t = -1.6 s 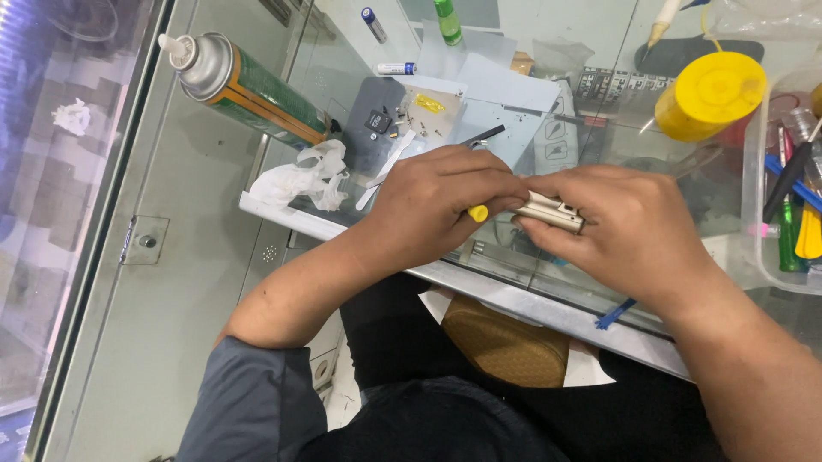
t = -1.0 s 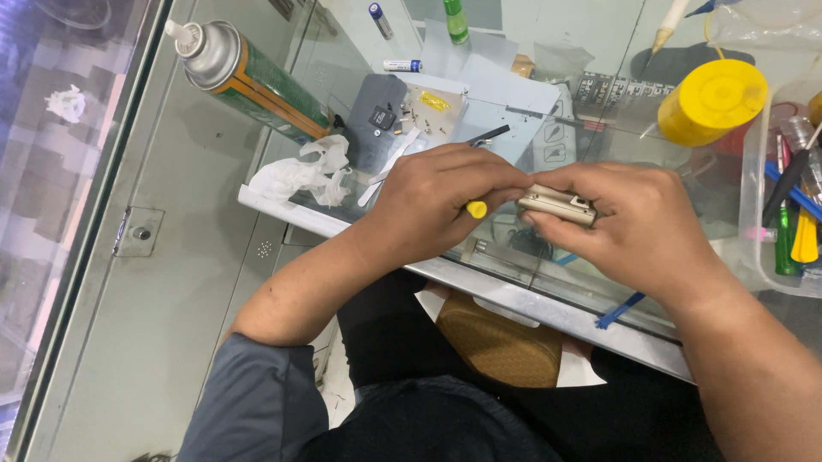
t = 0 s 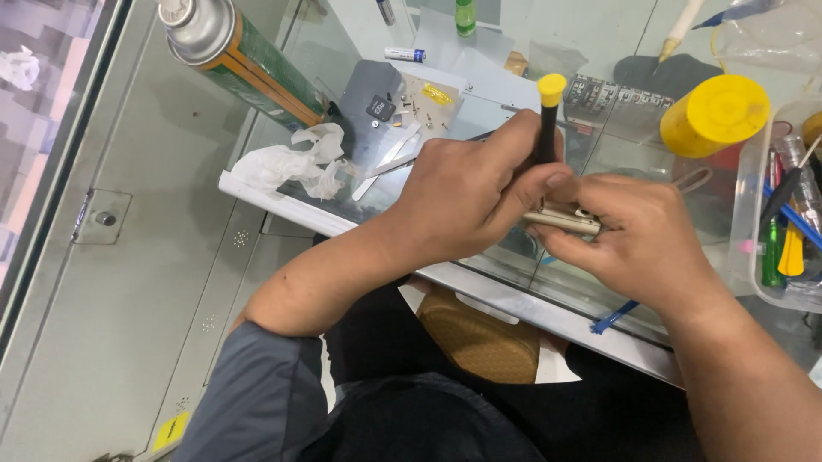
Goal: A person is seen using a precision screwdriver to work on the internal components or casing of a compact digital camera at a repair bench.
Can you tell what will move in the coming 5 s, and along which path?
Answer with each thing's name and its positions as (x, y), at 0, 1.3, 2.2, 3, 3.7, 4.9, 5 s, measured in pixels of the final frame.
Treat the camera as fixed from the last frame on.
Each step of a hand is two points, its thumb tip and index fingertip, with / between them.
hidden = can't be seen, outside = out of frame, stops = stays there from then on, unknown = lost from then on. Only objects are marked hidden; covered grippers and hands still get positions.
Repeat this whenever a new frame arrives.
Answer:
black precision screwdriver with yellow cap: (547, 135) (564, 153) (556, 171) (560, 173) stops
left hand: (556, 173)/(541, 155) (567, 190)/(549, 140) (560, 196)/(564, 183) (569, 185)/(565, 153) (584, 176)/(610, 141) (601, 183)/(614, 154) (574, 181)/(607, 126)
right hand: (536, 228)/(547, 210) (539, 226)/(541, 208) (534, 223)/(561, 218) (539, 224)/(553, 207) (541, 223)/(556, 212) (546, 222)/(565, 215) (541, 220)/(565, 217)

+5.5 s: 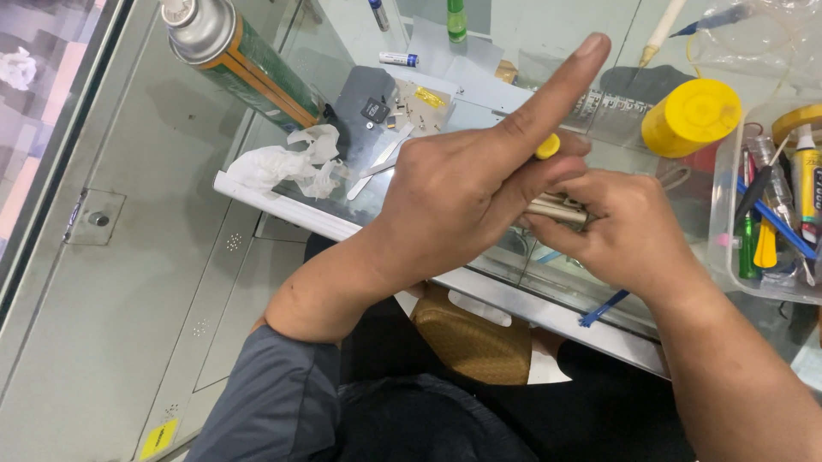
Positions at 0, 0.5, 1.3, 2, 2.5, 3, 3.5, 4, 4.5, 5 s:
black precision screwdriver with yellow cap: (545, 154) (542, 156) (539, 159) (531, 218) (550, 206) (517, 219) (494, 229) (477, 237) (502, 233) (440, 189)
small champagne-silver compact camera: (557, 210) (563, 212) (558, 209) (523, 220) (569, 227) (562, 222) (530, 227) (516, 224) (529, 225) (568, 207)
left hand: (582, 164)/(584, 83) (583, 168)/(567, 151) (559, 170)/(573, 128) (555, 230)/(548, 197) (562, 214)/(575, 182) (521, 187)/(601, 163) (454, 238)/(449, 246) (463, 239)/(449, 245) (474, 250)/(490, 234) (448, 203)/(439, 190)
right hand: (529, 220)/(544, 207) (537, 220)/(534, 192) (531, 221)/(532, 193) (544, 224)/(551, 226) (535, 222)/(559, 234) (539, 217)/(556, 222) (513, 224)/(520, 202) (510, 231)/(516, 207) (513, 226)/(525, 202) (520, 229)/(540, 160)

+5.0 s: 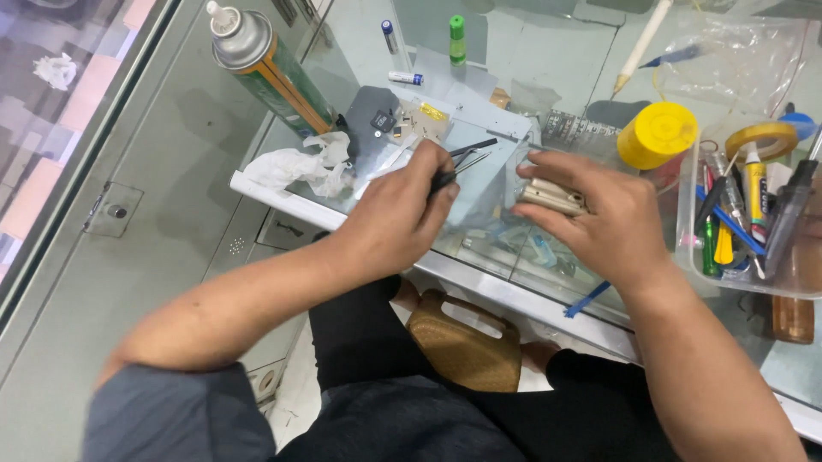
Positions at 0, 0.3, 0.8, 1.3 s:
black precision screwdriver with yellow cap: (444, 178) (463, 206) (473, 221) (362, 180)
small champagne-silver compact camera: (552, 196) (547, 211) (539, 214) (550, 197)
left hand: (451, 191)/(443, 180) (507, 217)/(516, 176) (506, 225)/(511, 194) (381, 168)/(396, 158)
right hand: (512, 217)/(529, 156) (513, 234)/(594, 132) (527, 246)/(553, 132) (557, 217)/(545, 170)

